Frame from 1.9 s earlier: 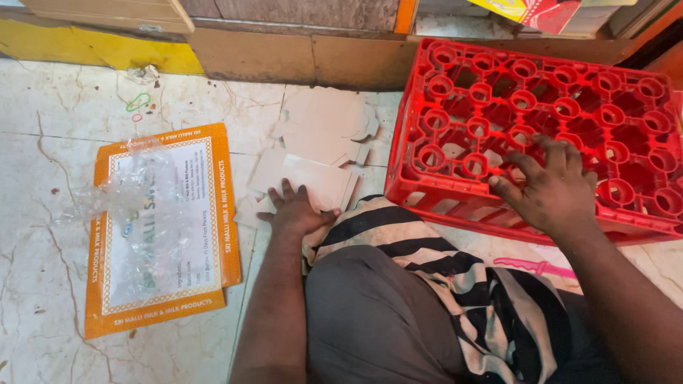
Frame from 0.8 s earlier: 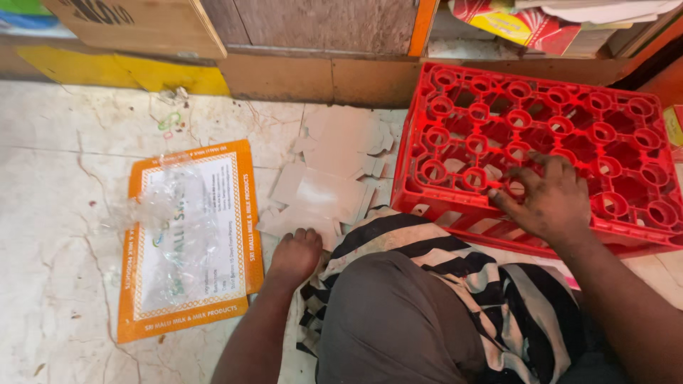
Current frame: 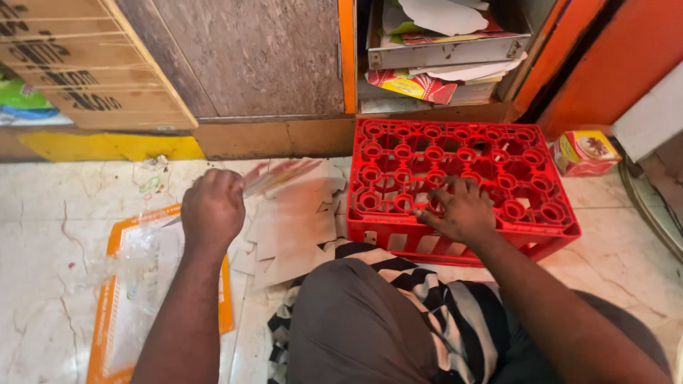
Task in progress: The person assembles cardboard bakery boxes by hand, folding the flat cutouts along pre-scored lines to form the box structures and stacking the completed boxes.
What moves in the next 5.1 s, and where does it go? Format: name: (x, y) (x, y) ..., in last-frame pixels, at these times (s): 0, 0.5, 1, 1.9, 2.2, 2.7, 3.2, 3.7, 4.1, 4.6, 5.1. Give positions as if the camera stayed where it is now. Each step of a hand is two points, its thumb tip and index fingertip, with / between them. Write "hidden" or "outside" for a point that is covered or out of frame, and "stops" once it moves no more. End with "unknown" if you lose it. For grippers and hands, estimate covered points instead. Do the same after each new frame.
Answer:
flat cardboard box cutout with red print: (293, 192) (550, 195) (544, 150) (589, 153) (592, 158) (591, 149) (592, 148) (595, 153) (587, 151) stops
left hand: (239, 185)/(235, 185) (406, 226)/(412, 222) (409, 188)/(426, 167) (484, 181)/(479, 164) (470, 167)/(461, 157) (489, 195)/(476, 151) (483, 206)/(476, 159) (475, 167)/(469, 159) (471, 167)/(466, 166) (493, 205)/(491, 168) (502, 206)/(487, 159)
right hand: (418, 217)/(434, 195) (452, 228)/(455, 197) (470, 236)/(484, 196) (498, 188)/(504, 183) (491, 191)/(491, 171) (489, 208)/(483, 161) (484, 214)/(482, 162) (493, 179)/(493, 156) (498, 178)/(502, 171) (553, 233)/(542, 168) (546, 216)/(539, 171)

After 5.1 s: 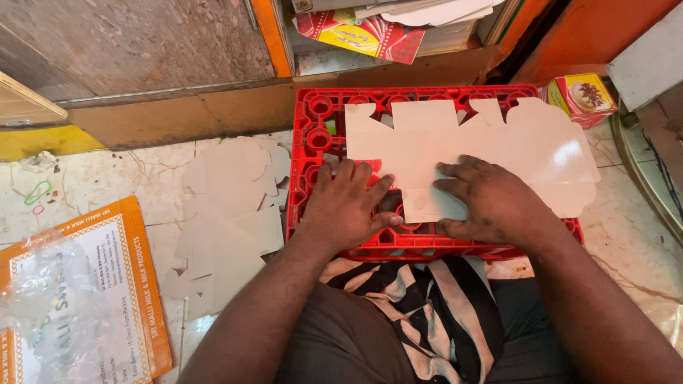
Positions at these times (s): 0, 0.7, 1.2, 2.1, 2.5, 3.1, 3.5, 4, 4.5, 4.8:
flat cardboard box cutout with red print: (467, 157) (465, 147) (466, 150) (457, 144) (422, 155) (419, 152) (419, 151) (418, 148) (409, 148) (405, 148)
left hand: (401, 223)/(386, 177) (396, 220)/(392, 185) (399, 227)/(389, 186) (412, 235)/(398, 184) (417, 246)/(408, 185) (418, 244)/(406, 184) (418, 245)/(405, 184) (418, 244)/(404, 182) (411, 238)/(390, 188) (426, 248)/(421, 189)
right hand: (447, 225)/(436, 181) (426, 167)/(433, 154) (404, 220)/(404, 179) (434, 207)/(443, 159) (466, 233)/(455, 182) (469, 209)/(464, 189) (450, 175)/(463, 148) (428, 225)/(425, 179) (454, 208)/(457, 166) (446, 233)/(448, 173)

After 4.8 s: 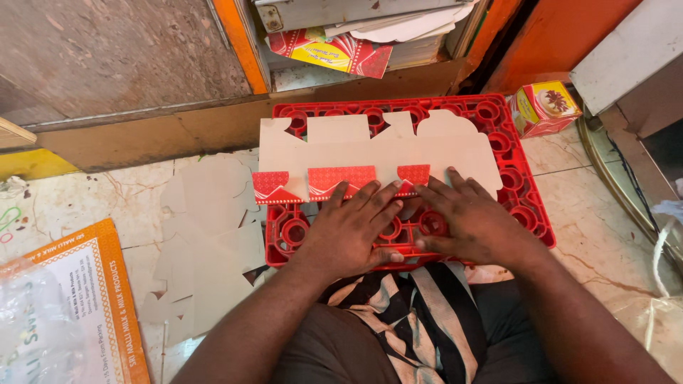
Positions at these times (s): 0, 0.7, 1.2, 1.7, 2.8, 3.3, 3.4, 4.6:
flat cardboard box cutout with red print: (378, 162) (368, 154) (372, 157) (371, 158) (386, 160) (392, 162) (395, 163) (410, 194)
left hand: (401, 258)/(395, 201) (417, 228)/(393, 184) (417, 238)/(394, 188) (411, 233)/(393, 194) (289, 187)/(271, 172) (333, 216)/(309, 177) (335, 218)/(312, 178) (396, 230)/(371, 176)
right hand: (421, 242)/(420, 184) (449, 175)/(451, 163) (422, 231)/(421, 180) (471, 227)/(481, 180) (392, 241)/(390, 192) (419, 215)/(421, 187) (417, 217)/(422, 190) (437, 246)/(420, 206)

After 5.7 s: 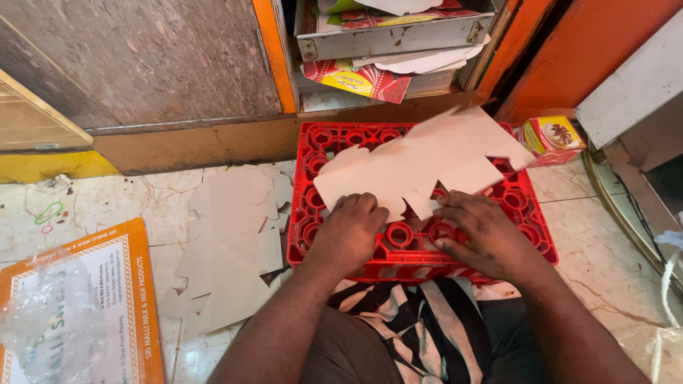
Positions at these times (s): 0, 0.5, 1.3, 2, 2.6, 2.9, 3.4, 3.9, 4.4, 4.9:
flat cardboard box cutout with red print: (422, 165) (454, 192) (446, 187) (461, 192) (453, 194) (449, 188) (449, 194) (447, 197) (442, 197) (433, 189)
left hand: (373, 227)/(381, 216) (379, 222)/(381, 220) (366, 205)/(353, 175) (384, 218)/(386, 212) (391, 222)/(379, 218) (394, 225)/(387, 205) (399, 232)/(388, 210) (401, 235)/(386, 216) (419, 244)/(401, 203) (393, 222)/(381, 200)
right hand: (438, 245)/(437, 212) (416, 241)/(419, 219) (381, 258)/(382, 206) (409, 224)/(402, 201) (406, 225)/(411, 217) (451, 262)/(434, 208) (456, 239)/(440, 219) (434, 213)/(434, 192) (412, 253)/(408, 210) (429, 218)/(424, 196)

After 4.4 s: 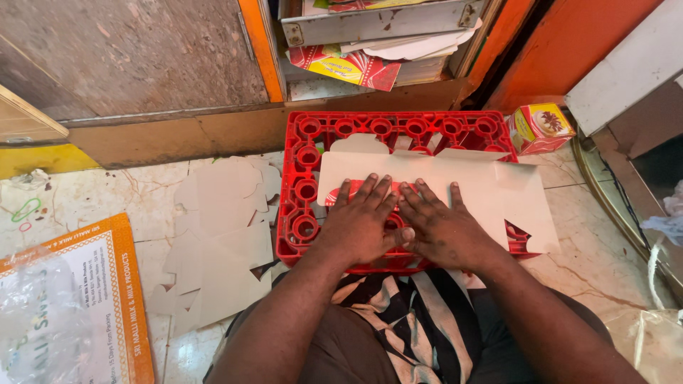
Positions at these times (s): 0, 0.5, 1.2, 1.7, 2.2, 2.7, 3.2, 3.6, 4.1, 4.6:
flat cardboard box cutout with red print: (435, 187) (427, 179) (409, 173) (402, 181) (397, 171) (398, 169) (396, 165) (401, 166) (367, 176) (353, 179)
left hand: (412, 235)/(394, 193) (386, 213)/(374, 191) (399, 216)/(386, 201) (386, 205)/(383, 203) (400, 220)/(391, 199) (416, 236)/(393, 196) (416, 245)/(398, 185) (401, 223)/(391, 187) (419, 243)/(403, 197) (416, 235)/(400, 193)
right hand: (405, 244)/(402, 200) (422, 208)/(417, 186) (455, 227)/(443, 208) (442, 214)/(435, 201) (440, 221)/(431, 202) (435, 186)/(439, 171) (404, 229)/(405, 187) (440, 210)/(436, 183) (425, 224)/(429, 175) (464, 249)/(449, 200)

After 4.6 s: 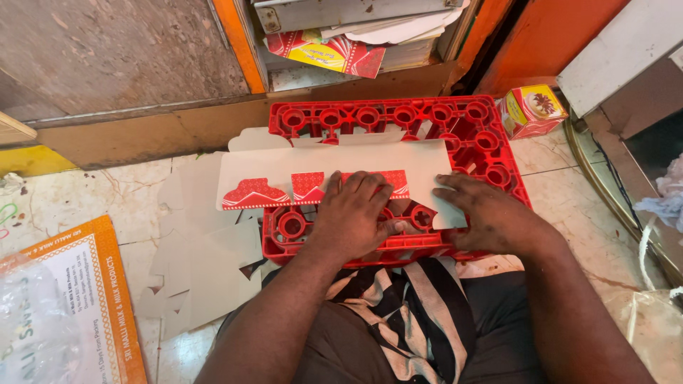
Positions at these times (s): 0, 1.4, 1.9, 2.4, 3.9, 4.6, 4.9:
flat cardboard box cutout with red print: (337, 172) (325, 176) (310, 183) (317, 182) (310, 146) (400, 139) (409, 140)
left hand: (403, 227)/(386, 184) (394, 216)/(377, 192) (395, 212)/(396, 201) (388, 217)/(383, 214) (296, 160)/(258, 127) (325, 184)/(296, 140) (344, 176)/(334, 158)
right hand: (453, 239)/(437, 189) (430, 204)/(426, 181) (431, 199)/(430, 200) (418, 206)/(429, 206) (430, 220)/(428, 174) (479, 175)/(497, 149) (414, 216)/(428, 175)

